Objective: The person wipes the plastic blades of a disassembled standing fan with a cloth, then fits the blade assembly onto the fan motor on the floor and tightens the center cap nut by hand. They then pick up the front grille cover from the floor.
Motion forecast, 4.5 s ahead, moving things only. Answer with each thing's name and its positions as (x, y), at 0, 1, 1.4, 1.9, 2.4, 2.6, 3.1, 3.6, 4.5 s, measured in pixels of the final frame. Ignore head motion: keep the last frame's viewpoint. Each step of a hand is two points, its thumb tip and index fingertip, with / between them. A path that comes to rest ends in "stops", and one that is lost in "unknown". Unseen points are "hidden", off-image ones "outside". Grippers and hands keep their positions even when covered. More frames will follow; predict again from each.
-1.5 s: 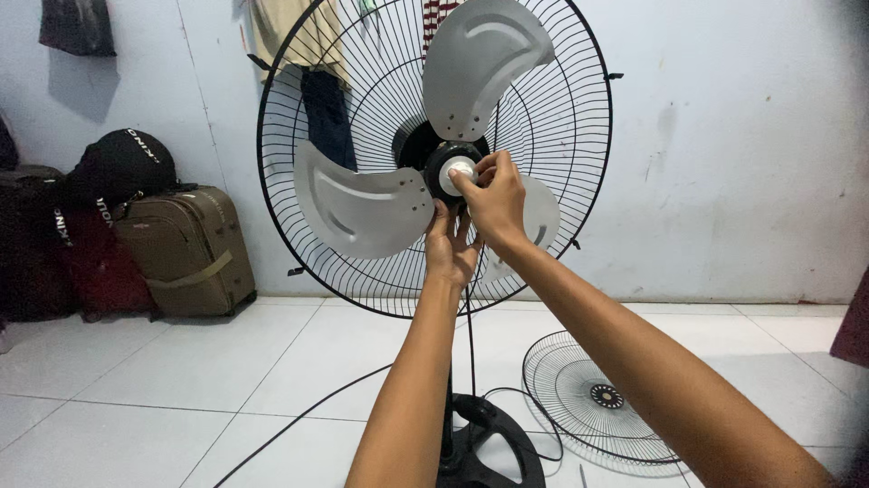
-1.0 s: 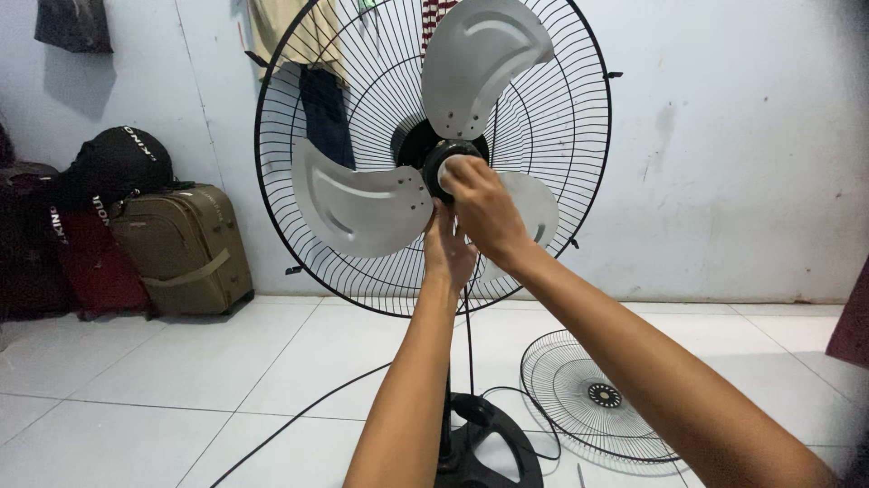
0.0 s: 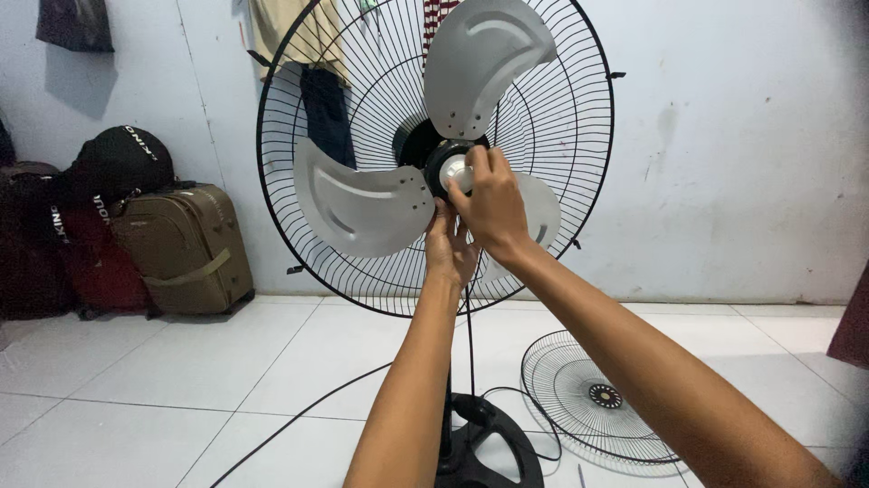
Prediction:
right hand: (449, 182)/(472, 163) (463, 194)/(448, 165) (443, 182)/(471, 155) (448, 184)/(457, 165) (466, 200)/(445, 173) (468, 198)/(447, 172) (443, 182)/(460, 154) (450, 183)/(466, 167) (463, 195)/(441, 168)

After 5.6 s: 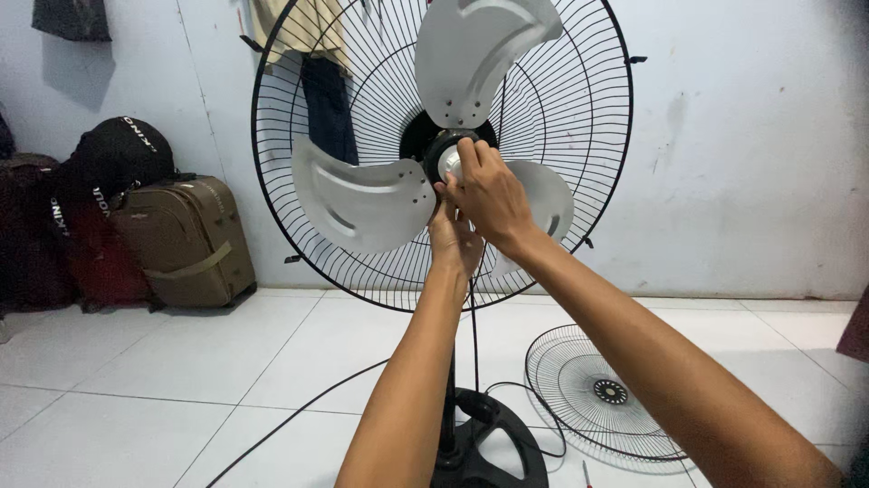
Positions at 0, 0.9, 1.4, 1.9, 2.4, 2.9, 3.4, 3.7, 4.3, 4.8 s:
right hand: (449, 178)/(464, 157) (463, 185)/(461, 168) (464, 189)/(464, 169) (439, 169)/(474, 160) (446, 165)/(472, 155) (444, 180)/(466, 161) (451, 179)/(464, 162) (455, 180)/(465, 165) (452, 179)/(481, 159) (448, 168)/(474, 157)

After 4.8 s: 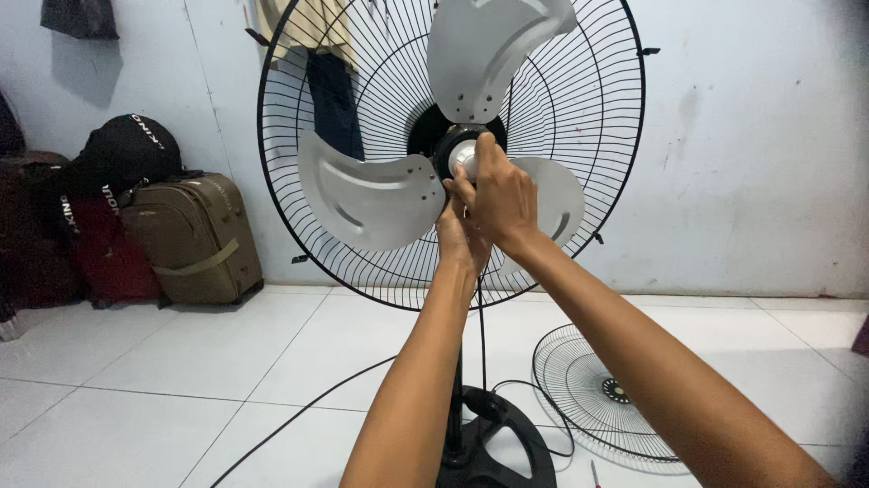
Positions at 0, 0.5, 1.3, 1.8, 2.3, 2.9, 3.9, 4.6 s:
left hand: (453, 181)/(470, 176) (449, 182)/(466, 171) (448, 184)/(467, 177) (443, 182)/(457, 181) (459, 238)/(467, 237) (565, 307)/(587, 308) (596, 457)/(595, 478) (600, 474)/(598, 477)
right hand: (456, 167)/(483, 155) (445, 179)/(471, 160) (461, 175)/(477, 161) (466, 192)/(479, 148) (515, 226)/(518, 183) (667, 337)/(669, 320) (694, 472)/(695, 484) (690, 482)/outside

